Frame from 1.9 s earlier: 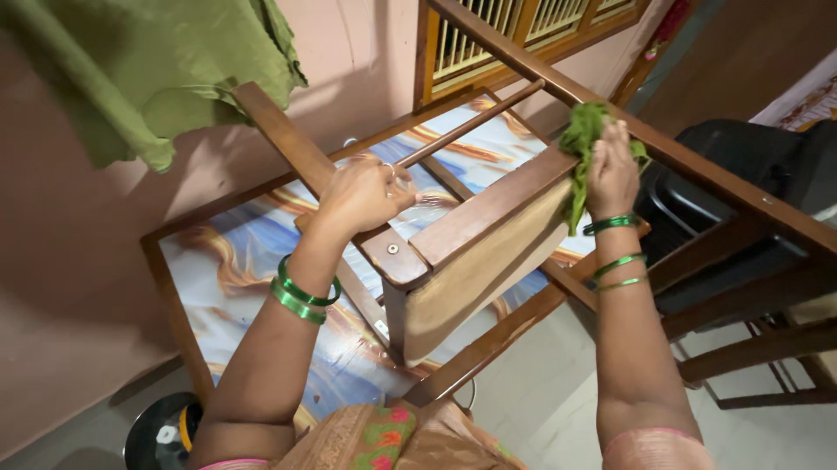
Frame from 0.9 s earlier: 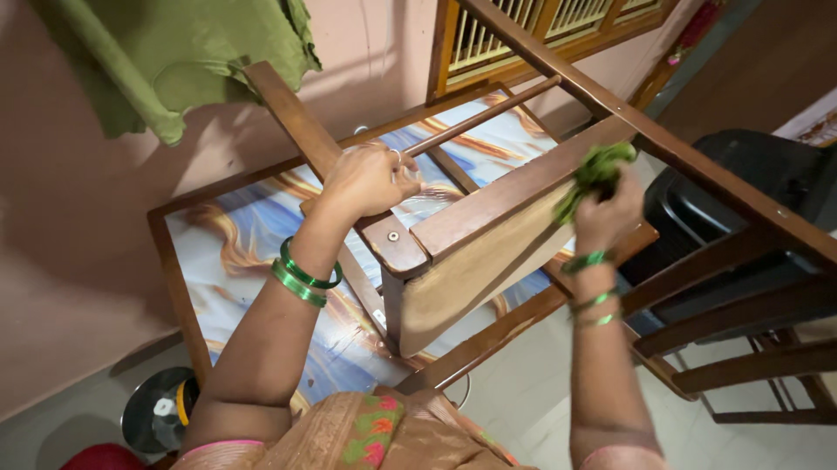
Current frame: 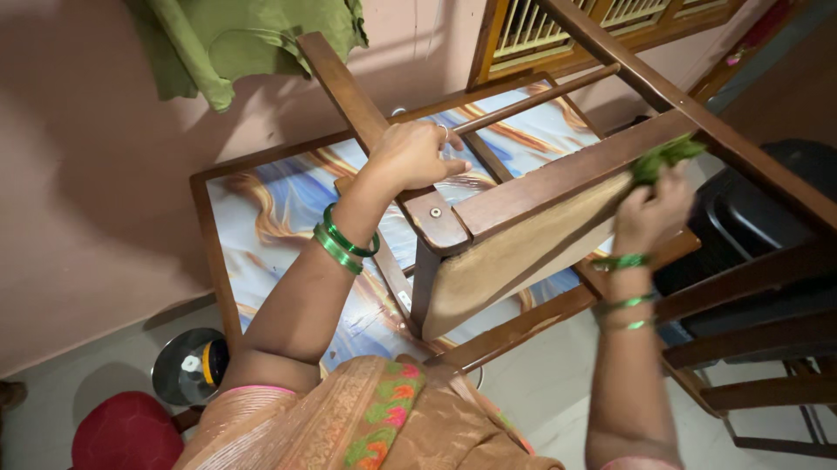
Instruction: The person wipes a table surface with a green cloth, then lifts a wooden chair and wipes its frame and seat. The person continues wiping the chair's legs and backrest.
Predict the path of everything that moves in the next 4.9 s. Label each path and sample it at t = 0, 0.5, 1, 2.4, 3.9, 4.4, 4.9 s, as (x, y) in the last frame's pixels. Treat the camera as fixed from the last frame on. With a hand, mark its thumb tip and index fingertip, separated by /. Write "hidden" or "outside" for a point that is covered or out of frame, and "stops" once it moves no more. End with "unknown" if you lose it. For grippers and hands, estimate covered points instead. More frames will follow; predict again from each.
green cleaning cloth: (664, 159) (499, 267) (594, 240) (621, 242) (648, 199) (553, 271) (553, 271)
wooden chair with beige seat: (562, 215) (575, 215) (565, 213) (577, 211) (571, 200) (569, 190) (580, 191)
left hand: (466, 168)/(456, 148) (471, 168)/(462, 146) (468, 165)/(458, 145) (474, 158)/(468, 132) (505, 174)/(487, 157) (506, 174)/(496, 155) (521, 169)/(485, 170)
right hand: (648, 194)/(650, 175) (487, 293)/(486, 290) (602, 243)/(608, 232) (620, 242)/(646, 233) (629, 222)/(641, 209) (560, 263)/(568, 251) (547, 271)/(548, 260)

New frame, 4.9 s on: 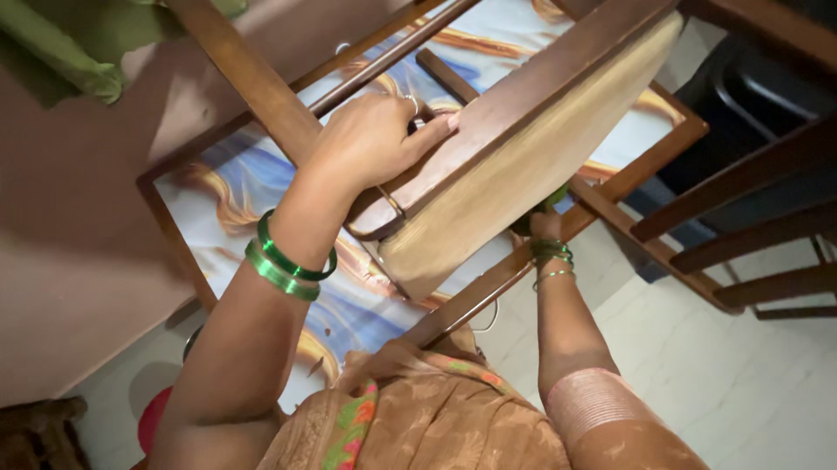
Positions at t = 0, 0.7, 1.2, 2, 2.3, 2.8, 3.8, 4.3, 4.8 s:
green cleaning cloth: (543, 206) (505, 240) (495, 252) (508, 205) (422, 302) (355, 256) hidden hidden (398, 284)
wooden chair with beige seat: (536, 137) (499, 177) (485, 168) (519, 164) (520, 157) (504, 148) (470, 178) (480, 173) (488, 168)
left hand: (454, 125)/(417, 130) (471, 141)/(430, 139) (434, 139)/(414, 122) (412, 147)/(390, 135) (401, 148)/(379, 134) (397, 141)/(377, 132) (408, 158)/(393, 149) (399, 162)/(388, 155) (374, 146)/(377, 138)
right hand: (536, 208)/(537, 195) (492, 251)/(502, 233) (509, 245)/(513, 231) (503, 232)/(521, 197) (402, 321)/(387, 305) (374, 276)/(352, 254) (383, 297)/(381, 278) (381, 324)/(372, 316) (392, 204)/(385, 165)

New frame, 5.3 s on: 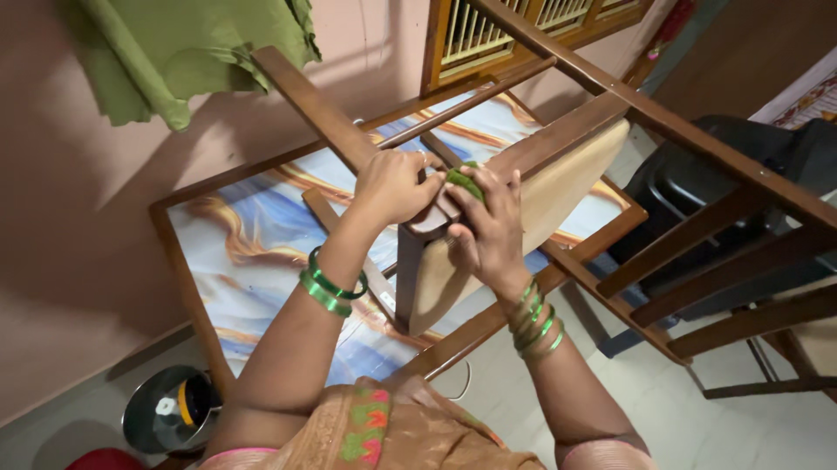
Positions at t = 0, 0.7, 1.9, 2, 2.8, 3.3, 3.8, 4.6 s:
green cleaning cloth: (464, 184) (543, 152) (614, 140) (600, 136) (538, 185) (501, 168) (578, 261) (590, 272)
wooden chair with beige seat: (536, 189) (526, 203) (521, 201) (526, 200) (520, 197) (517, 199) (503, 197) (525, 203)
left hand: (440, 175)/(439, 168) (435, 184)/(437, 174) (436, 185)/(434, 172) (437, 183)/(438, 172) (452, 179)/(447, 178) (452, 181)/(443, 180) (457, 224)/(451, 205) (590, 257)/(588, 238)
right hand: (460, 216)/(455, 187) (520, 177)/(529, 153) (620, 144)/(615, 126) (589, 165)/(586, 147) (537, 201)/(540, 183) (510, 198)/(491, 173) (602, 257)/(614, 240) (613, 297)/(613, 277)

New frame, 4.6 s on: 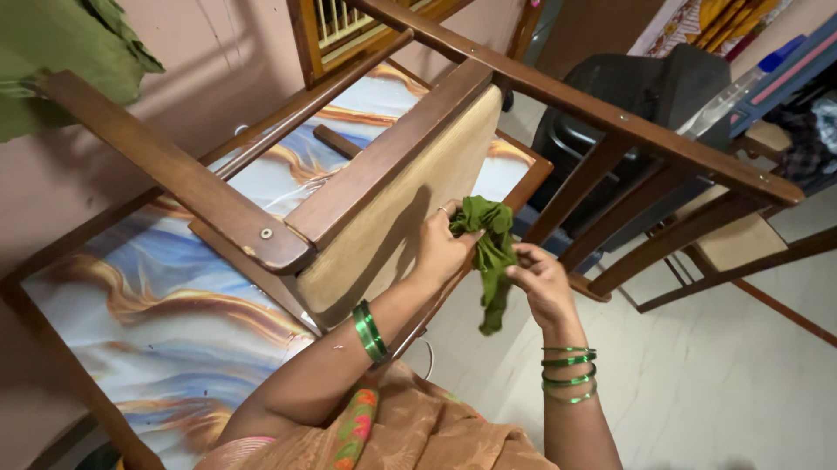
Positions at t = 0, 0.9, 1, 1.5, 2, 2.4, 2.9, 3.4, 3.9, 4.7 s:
green cleaning cloth: (488, 245) (623, 126) (569, 92) (728, 150) (576, 91) (741, 155) (654, 127) (596, 176) (558, 208) (596, 168)
left hand: (482, 231)/(477, 211) (425, 189)/(420, 115) (430, 165)/(429, 89) (458, 132)/(454, 75) (453, 130)/(450, 73) stops
right hand: (515, 265)/(513, 243) (540, 96)/(562, 72) (503, 86)/(520, 50) (663, 149)/(688, 128) (523, 97)/(540, 64) (680, 155)/(703, 132) (613, 122)/(625, 107) (592, 171)/(635, 170) (549, 198)/(587, 182) (581, 151)/(613, 143)

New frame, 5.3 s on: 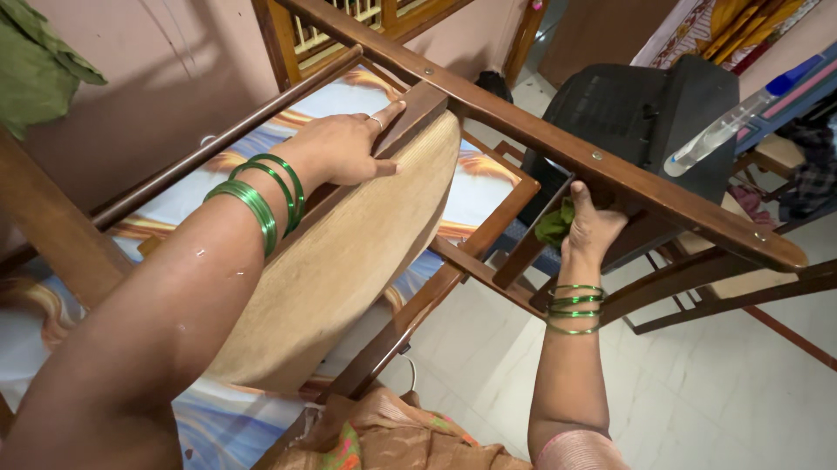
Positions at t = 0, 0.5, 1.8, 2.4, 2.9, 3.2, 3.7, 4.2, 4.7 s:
green cleaning cloth: (556, 222) (518, 257) (570, 202) (506, 273) (550, 214) (504, 269) (570, 208) (499, 285) (565, 221)
left hand: (394, 173)/(399, 99) (394, 175)/(400, 100) (397, 174)/(402, 98) (393, 174)/(400, 102) (391, 167)/(399, 106) (394, 155)/(409, 109) stops
right hand: (576, 183)/(606, 170) (516, 234)/(542, 232) (572, 198)/(587, 185) (504, 264)/(515, 256) (540, 210)/(571, 197) (504, 260)/(517, 251) (562, 191)/(593, 190) (495, 268)/(512, 263) (555, 184)/(570, 183)

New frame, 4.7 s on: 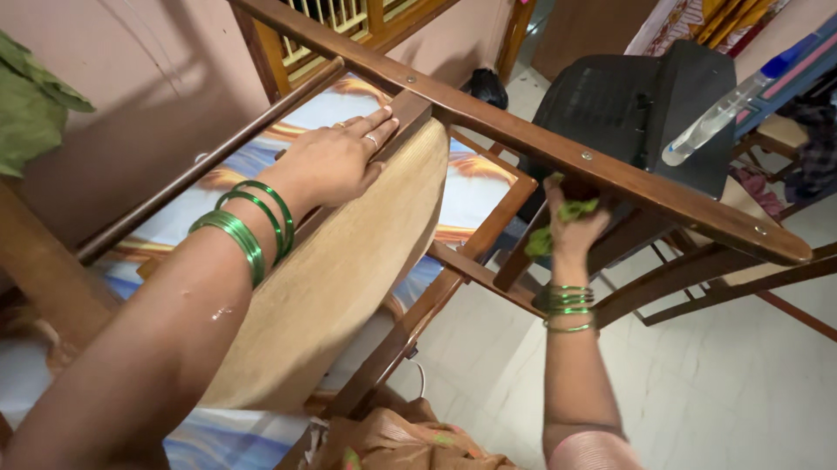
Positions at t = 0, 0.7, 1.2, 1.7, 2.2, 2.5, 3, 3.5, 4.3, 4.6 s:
green cleaning cloth: (557, 219) (489, 291) (507, 263) (502, 263) (486, 277) (489, 273) (488, 280) (524, 230) (502, 268) (553, 199)
right hand: (545, 182)/(560, 181) (496, 286)/(514, 270) (514, 260)/(537, 248) (501, 269)/(517, 252) (495, 274)/(509, 261) (496, 271)/(508, 258) (498, 279)/(517, 261) (540, 246)/(562, 221) (512, 265)/(518, 250) (562, 205)/(569, 195)

